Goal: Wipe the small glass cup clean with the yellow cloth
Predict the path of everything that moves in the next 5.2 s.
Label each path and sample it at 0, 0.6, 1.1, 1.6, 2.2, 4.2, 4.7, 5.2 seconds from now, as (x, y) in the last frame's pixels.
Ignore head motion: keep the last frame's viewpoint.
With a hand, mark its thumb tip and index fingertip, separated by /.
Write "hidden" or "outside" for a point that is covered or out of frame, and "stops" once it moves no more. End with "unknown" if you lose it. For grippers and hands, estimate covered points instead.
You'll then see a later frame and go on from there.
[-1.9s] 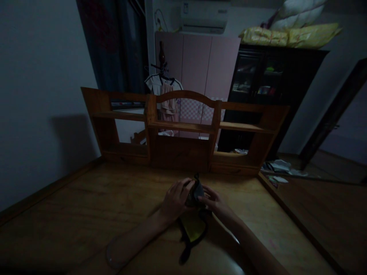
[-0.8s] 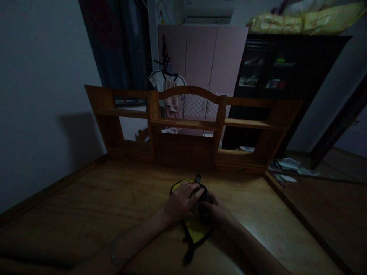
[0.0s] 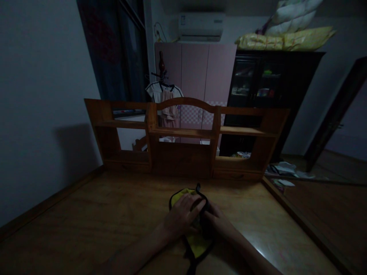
small glass cup: (197, 211) (198, 209) (197, 210) (197, 210) (197, 205) (194, 203) (195, 204) (197, 208)
yellow cloth with dark trim: (197, 237) (199, 238) (204, 243) (205, 245) (203, 243) hidden hidden (202, 245)
left hand: (204, 230)/(206, 202) (204, 225)/(206, 202) (202, 229)/(205, 201) (203, 226)/(203, 196) (203, 220)/(197, 189) (202, 217)/(193, 185) (202, 219)/(189, 180) (203, 226)/(199, 190)
right hand: (204, 212)/(199, 199) (203, 210)/(200, 198) (205, 209)/(201, 207) (206, 213)/(200, 200) (206, 204)/(202, 197) unknown

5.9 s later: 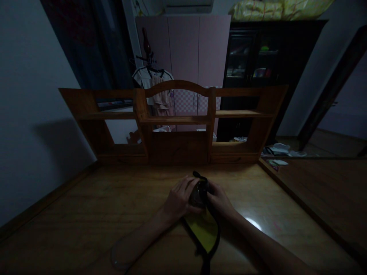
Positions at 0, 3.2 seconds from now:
yellow cloth with dark trim: (203, 225) (194, 221)
left hand: (204, 211)/(201, 180) (197, 197)/(204, 182)

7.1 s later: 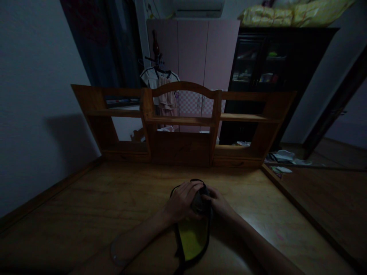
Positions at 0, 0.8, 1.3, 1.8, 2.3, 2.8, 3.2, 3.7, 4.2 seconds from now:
yellow cloth with dark trim: (193, 231) (193, 231) (194, 231) (194, 230) (193, 223) (193, 219) (194, 222) (193, 225) (194, 225)
left hand: (204, 218)/(204, 187) (206, 220)/(205, 187) (205, 221)/(205, 188) (205, 219)/(205, 187) (204, 220)/(204, 186) (203, 217)/(203, 186) (203, 213)/(202, 182) (201, 211)/(202, 182) (201, 210)/(202, 183)
right hand: (202, 198)/(198, 187) (202, 197)/(198, 189) (204, 196)/(198, 189) (203, 193)/(198, 187) (202, 193)/(198, 188) (204, 193)/(200, 186) (203, 193)/(202, 178) (203, 193)/(199, 177) (206, 187)/(200, 179)

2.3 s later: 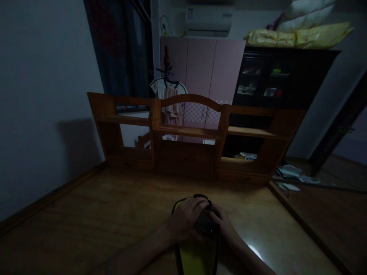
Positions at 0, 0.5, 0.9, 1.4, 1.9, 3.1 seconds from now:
left hand: (209, 244)/(209, 204) (208, 240)/(208, 203) (208, 236)/(207, 200) (205, 232)/(207, 200) stops
right hand: (207, 212)/(202, 205) (209, 212)/(204, 203) (208, 212)/(206, 194) (208, 212)/(204, 193) (211, 206)/(205, 196) (207, 207)/(202, 202)

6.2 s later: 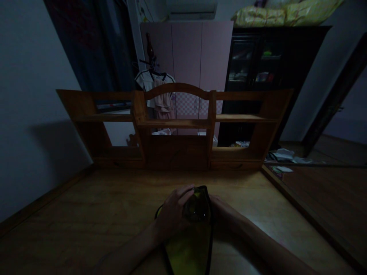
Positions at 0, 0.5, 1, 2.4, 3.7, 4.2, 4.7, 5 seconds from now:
left hand: (197, 218)/(193, 192) (199, 222)/(194, 192) (193, 210)/(202, 202) (191, 210)/(202, 203) (196, 211)/(198, 194) (199, 216)/(195, 189) (196, 213)/(201, 196) (193, 210)/(202, 198)

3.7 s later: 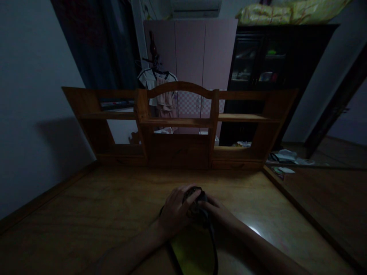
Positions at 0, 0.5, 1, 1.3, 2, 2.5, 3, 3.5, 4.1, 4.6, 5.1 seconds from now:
left hand: (197, 209)/(200, 192) (200, 214)/(197, 188) (197, 211)/(203, 195) (194, 208)/(204, 197) (197, 211)/(203, 194) (199, 214)/(207, 201) (198, 212)/(208, 203) (197, 209)/(206, 199) (202, 220)/(201, 190) (202, 221)/(196, 189) (201, 222)/(196, 190)

